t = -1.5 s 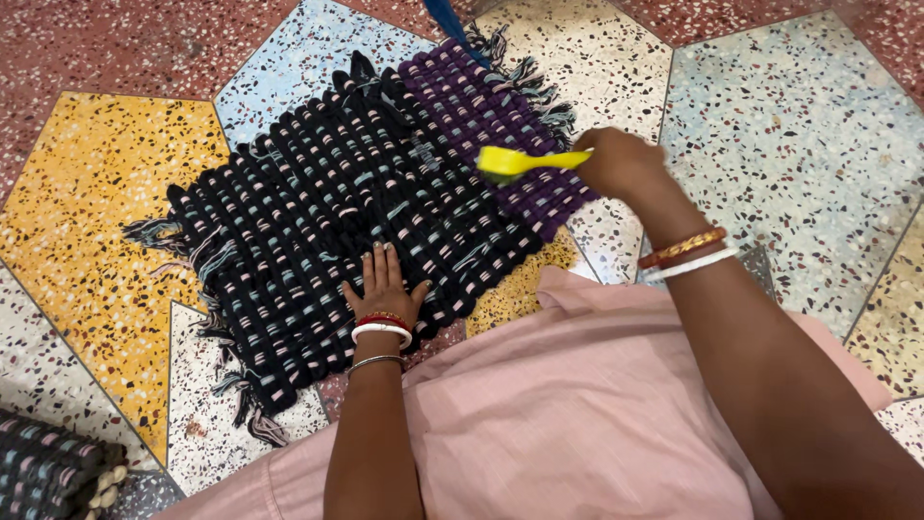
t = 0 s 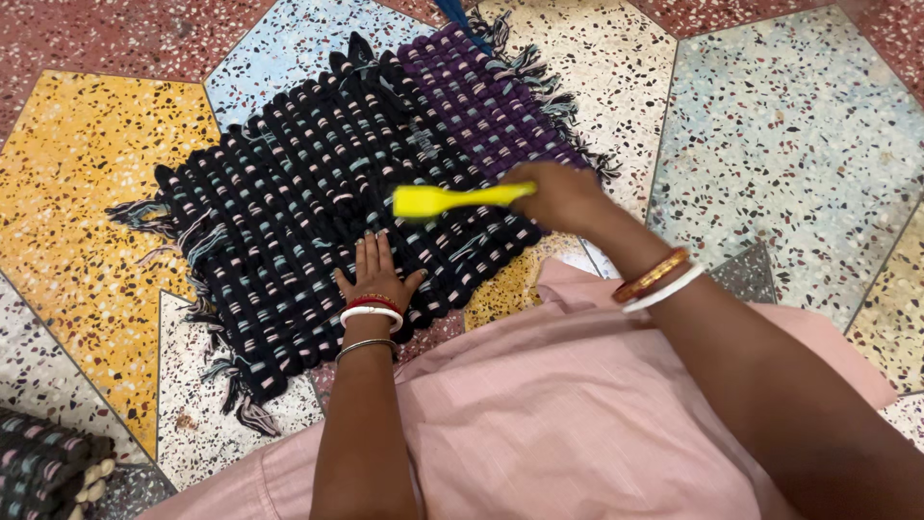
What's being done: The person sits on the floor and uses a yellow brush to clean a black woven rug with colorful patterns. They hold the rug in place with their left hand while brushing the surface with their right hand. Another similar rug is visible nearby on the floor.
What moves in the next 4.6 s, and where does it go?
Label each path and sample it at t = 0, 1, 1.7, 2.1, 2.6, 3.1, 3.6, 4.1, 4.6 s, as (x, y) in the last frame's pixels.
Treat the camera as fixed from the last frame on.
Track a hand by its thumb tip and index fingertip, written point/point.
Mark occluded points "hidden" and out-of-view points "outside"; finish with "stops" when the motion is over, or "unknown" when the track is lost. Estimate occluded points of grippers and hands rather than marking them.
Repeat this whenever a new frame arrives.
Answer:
yellow brush: (459, 199) (556, 147) (571, 143) (481, 195) (554, 136) (571, 118) (482, 166) (441, 192) (400, 232)
black woven rug with purple band: (361, 202) (361, 202) (361, 202) (361, 202) (361, 202) (361, 202) (399, 196) (432, 190) (437, 191)
left hand: (422, 272)/(380, 231) (420, 271)/(379, 230) (421, 273)/(381, 232) (421, 273)/(380, 232) (422, 273)/(380, 231) (422, 274)/(381, 232) (466, 275)/(433, 223) (389, 266)/(354, 233) (331, 318)/(297, 280)
right hand: (517, 210)/(508, 188) (604, 159)/(607, 146) (619, 155)/(622, 141) (540, 199)/(535, 180) (604, 152)/(602, 138) (622, 135)/(612, 121) (534, 179)/(524, 163) (499, 201)/(489, 185) (455, 229)/(452, 207)

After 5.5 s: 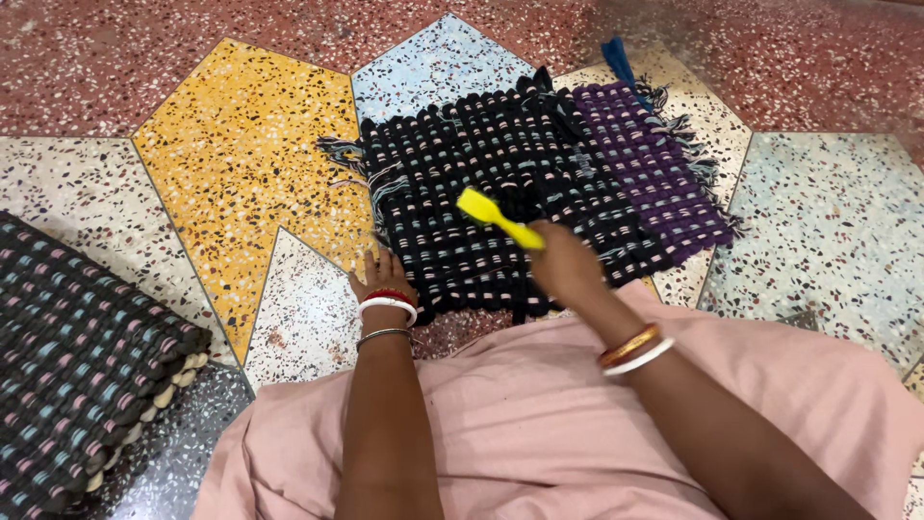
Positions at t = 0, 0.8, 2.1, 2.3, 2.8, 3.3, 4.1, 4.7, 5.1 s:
yellow brush: (501, 220) (520, 218) (523, 223) (463, 225) (514, 220) (468, 231) (534, 224) (586, 204) (504, 226)
left hand: (413, 290)/(392, 253) (406, 291)/(397, 255) (403, 287)/(387, 254) (403, 286)/(387, 254) (404, 285)/(386, 252) (410, 285)/(387, 253) (483, 240)/(457, 209) (486, 264)/(442, 225) (476, 269)/(429, 235)
right hand: (530, 253)/(531, 228) (564, 241)/(557, 222) (558, 249)/(555, 230) (502, 254)/(500, 229) (549, 246)/(549, 224) (514, 258)/(504, 239) (575, 247)/(570, 232) (631, 223)/(629, 204) (553, 241)/(547, 222)

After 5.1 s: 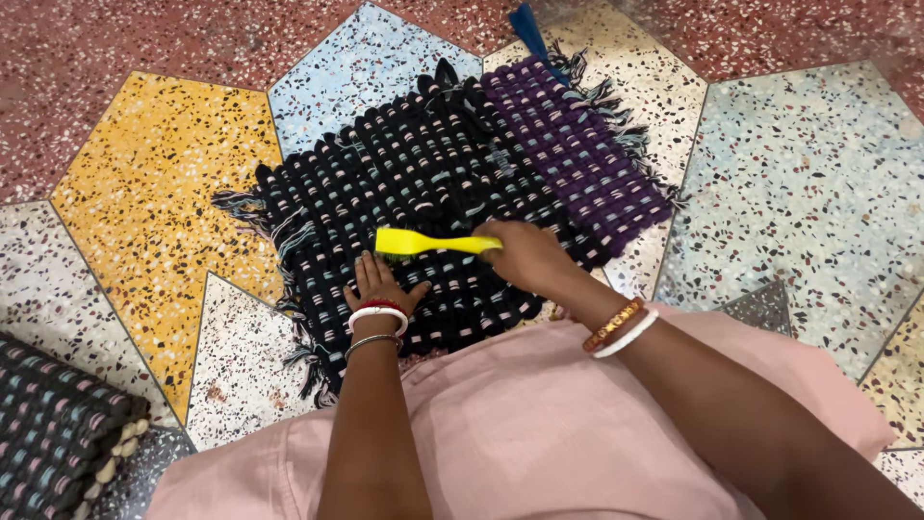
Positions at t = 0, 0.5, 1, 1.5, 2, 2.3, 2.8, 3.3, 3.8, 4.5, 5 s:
yellow brush: (436, 244) (558, 176) (549, 180) (514, 196) (483, 207) (552, 189) (480, 217) (558, 171) (581, 171) (556, 179) (497, 202)
left hand: (428, 285)/(374, 254) (427, 282)/(373, 253) (482, 259)/(444, 213) (458, 268)/(425, 224) (449, 268)/(413, 230) stops
right hand: (490, 254)/(484, 232) (600, 193)/(601, 174) (598, 193)/(596, 172) (563, 208)/(556, 190) (530, 220)/(527, 201) (599, 197)/(598, 183) (531, 226)/(524, 207) (605, 184)/(602, 165) (624, 179)/(624, 167) (605, 188)/(607, 175) (546, 212)/(543, 192)

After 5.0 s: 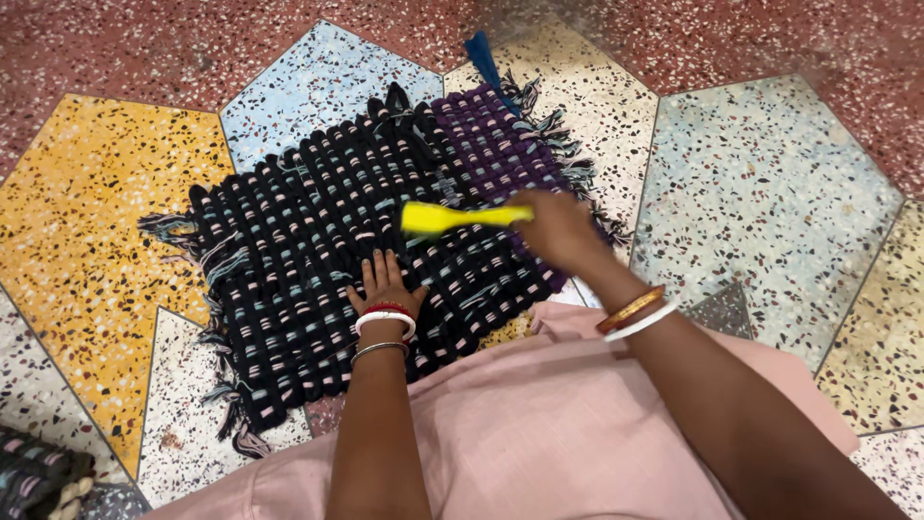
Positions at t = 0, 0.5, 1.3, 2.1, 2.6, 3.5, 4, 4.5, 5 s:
yellow brush: (465, 218) (582, 175) (610, 169) (555, 165) (484, 212) (319, 304) (312, 295) (403, 252) (358, 274)
black woven rug with purple band: (390, 240) (390, 240) (390, 240) (390, 240) (410, 266) (410, 243) stops
left hand: (425, 288)/(387, 250) (425, 288)/(389, 250) (428, 288)/(393, 247) (434, 285)/(400, 245) (417, 271)/(408, 252) (311, 335)/(297, 307) (313, 340)/(294, 303) stops
right hand: (513, 227)/(510, 207) (621, 188)/(626, 178) (647, 185)/(652, 175) (600, 186)/(606, 171) (534, 226)/(537, 212) (375, 324)/(361, 290) (362, 323)/(354, 287) (446, 278)/(437, 244) (416, 293)/(399, 266)

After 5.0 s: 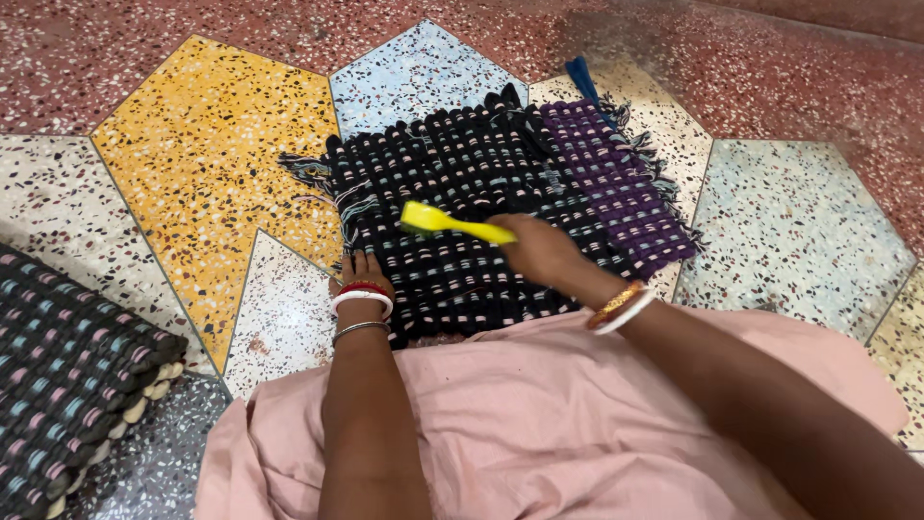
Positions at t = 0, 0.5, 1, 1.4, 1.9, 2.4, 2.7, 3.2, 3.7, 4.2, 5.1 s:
yellow brush: (456, 225) (517, 216) (515, 213) (499, 211) (556, 181) (588, 184) (541, 194) (560, 182) (593, 190) (603, 208) (630, 204)
left hand: (380, 288)/(367, 251) (387, 270)/(378, 241) (465, 252)/(427, 222) (481, 258)/(432, 225) (479, 258)/(430, 225) (479, 257)/(430, 225) (477, 258)/(428, 225) (475, 260)/(427, 226) (470, 265)/(425, 230) (465, 236)/(438, 210) (523, 273)/(495, 229)
right hand: (506, 248)/(491, 226) (558, 245)/(548, 217) (559, 237)/(554, 219) (544, 231)/(539, 208) (595, 208)/(594, 190) (629, 202)/(628, 181) (582, 216)/(580, 198) (603, 204)/(600, 185) (634, 209)/(627, 195) (647, 227)/(636, 212) (670, 217)/(673, 207)

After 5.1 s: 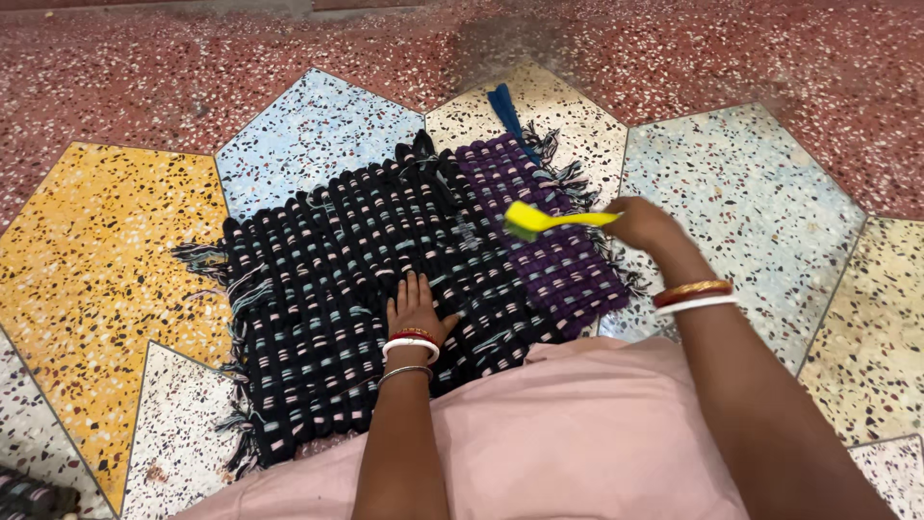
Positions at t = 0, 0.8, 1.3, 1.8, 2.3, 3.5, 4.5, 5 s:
yellow brush: (559, 221) (596, 210) (530, 233) (513, 233) (637, 195) (572, 185) (489, 236) (412, 255)
black woven rug with purple band: (411, 280) (411, 280) (411, 280) (411, 280) (411, 280) (411, 280) (417, 297) (444, 302)
left hand: (458, 317)/(420, 273) (461, 329)/(420, 279) (459, 329)/(418, 279) (458, 328)/(418, 278) (460, 326)/(418, 279) (459, 328)/(419, 279) (462, 318)/(433, 274) (337, 356)/(305, 312)
right hand: (602, 230)/(605, 217) (631, 224)/(639, 209) (577, 243)/(575, 223) (561, 245)/(559, 224) (668, 212)/(674, 200) (612, 203)/(617, 189) (535, 248)/(531, 228) (463, 262)/(460, 242)

